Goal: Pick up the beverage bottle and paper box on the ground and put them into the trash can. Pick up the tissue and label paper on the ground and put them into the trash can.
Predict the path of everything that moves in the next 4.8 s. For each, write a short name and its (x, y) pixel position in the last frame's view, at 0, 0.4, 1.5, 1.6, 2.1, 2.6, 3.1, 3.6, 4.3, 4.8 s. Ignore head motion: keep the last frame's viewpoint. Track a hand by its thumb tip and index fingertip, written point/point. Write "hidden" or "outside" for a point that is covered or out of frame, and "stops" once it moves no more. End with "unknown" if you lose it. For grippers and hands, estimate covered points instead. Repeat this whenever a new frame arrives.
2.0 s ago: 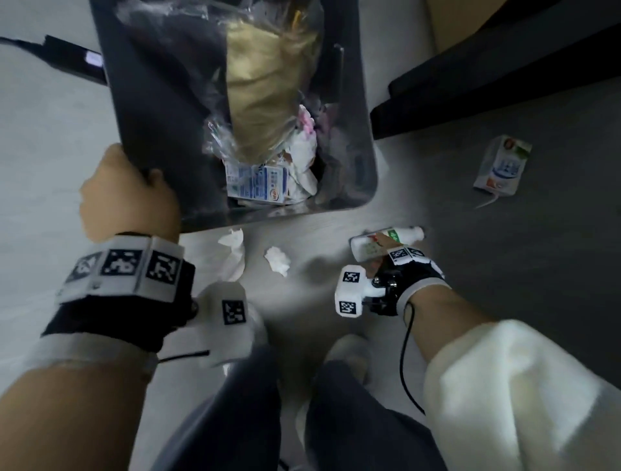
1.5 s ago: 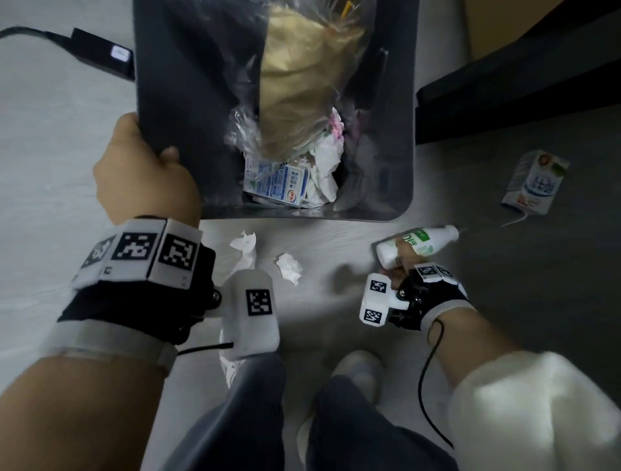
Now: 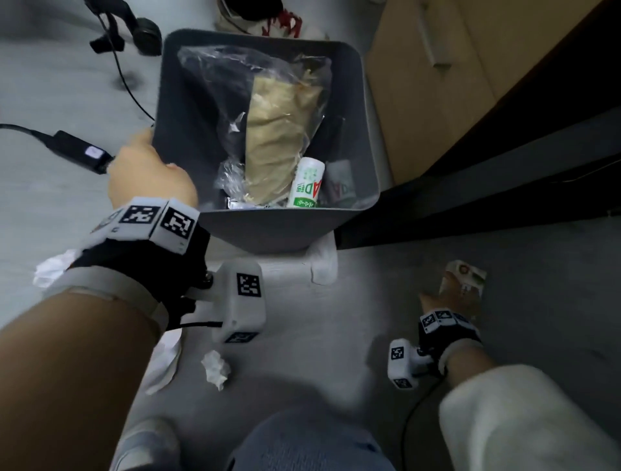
dark gray trash can: (267, 131) (266, 132) (182, 135) (187, 131) (193, 133) (191, 132) (180, 133) (192, 128) (191, 127) (181, 135)
small paper drink carton: (466, 279) (437, 282) (191, 200) (191, 200) (191, 200) (191, 200) (191, 200) (191, 200) (191, 200) hidden
flat white tissue sheet: (323, 259) (323, 259) (323, 259) (323, 259) (319, 239) (344, 138) (207, 179) stops
small crumpled white tissue: (215, 369) (215, 369) (215, 369) (215, 369) (215, 369) (215, 369) (215, 369) (215, 369) (190, 306) (145, 128)
left hand: (159, 166)/(158, 134) (162, 167)/(170, 135) (74, 179)/(78, 141) (70, 179)/(74, 139) (66, 181)/(72, 139) (67, 181)/(77, 141) (69, 183)/(82, 144) (72, 184)/(90, 144) (83, 185)/(100, 123) (86, 176)/(95, 114)
right hand: (422, 291)/(444, 273) (409, 296)/(438, 281) (240, 149)/(239, 121) (312, 139)/(311, 118) (298, 274)/(309, 259) (344, 164)/(337, 147) (223, 135)/(221, 123) (214, 336)/(207, 324) (202, 322)/(200, 321) (147, 134)/(142, 131)

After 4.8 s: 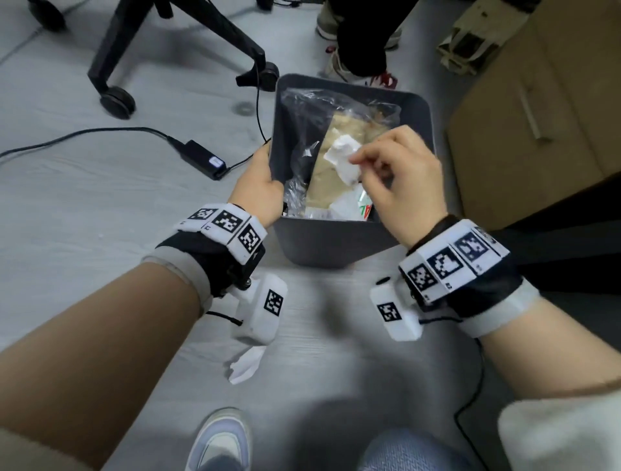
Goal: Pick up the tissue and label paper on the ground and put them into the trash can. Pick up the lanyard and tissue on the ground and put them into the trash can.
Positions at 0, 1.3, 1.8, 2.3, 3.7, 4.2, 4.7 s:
dark gray trash can: (344, 165) (341, 161) (349, 160) (350, 165) (351, 160) (358, 166) (350, 169)
small crumpled white tissue: (343, 158) (308, 201) (308, 201) hidden hidden hidden hidden
crumpled white paper ball: hidden (194, 284) (206, 120) (282, 197) stops
orange lanyard: hidden (229, 226) (229, 226) (229, 226) (249, 49) (312, 188) (312, 188)
left hand: (275, 185)/(289, 140) (195, 292)/(180, 278) (208, 119)/(207, 100) (272, 134)/(274, 108) (231, 112)/(222, 73) (307, 156)/(304, 123) (269, 281)/(268, 272)
right hand: (358, 164)/(352, 161) (291, 230)/(320, 228) (290, 227)/(328, 227) (288, 229)/(319, 234) (288, 228)/(318, 230) (288, 230)/(310, 233) (286, 231)/(311, 230)

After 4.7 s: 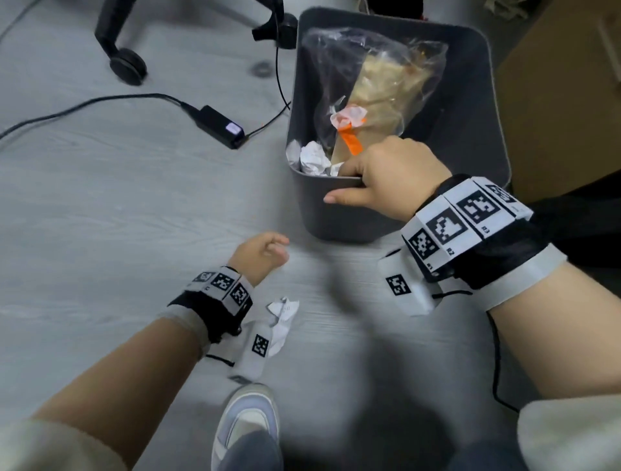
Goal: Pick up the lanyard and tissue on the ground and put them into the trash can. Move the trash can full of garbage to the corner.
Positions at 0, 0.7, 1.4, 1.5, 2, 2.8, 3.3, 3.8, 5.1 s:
dark gray trash can: (396, 117) (396, 122) (396, 122) (397, 119) (414, 103) (378, 119) outside hidden outside
long twisted white tissue: (281, 323) (280, 360) (302, 355) (309, 331) (402, 14) hidden hidden hidden hidden
left hand: (295, 255)/(294, 245) (278, 336)/(260, 306) (287, 337)/(287, 338) (293, 316)/(294, 318) (339, 73)/(329, 66) (265, 165)/(270, 170) unknown
right hand: (318, 195)/(346, 194) (320, 190)/(350, 189) (320, 189)/(345, 185) (320, 190)/(347, 187) (349, 175)/(394, 207) (465, 200)/(453, 183) (208, 17)/(178, 24) unknown

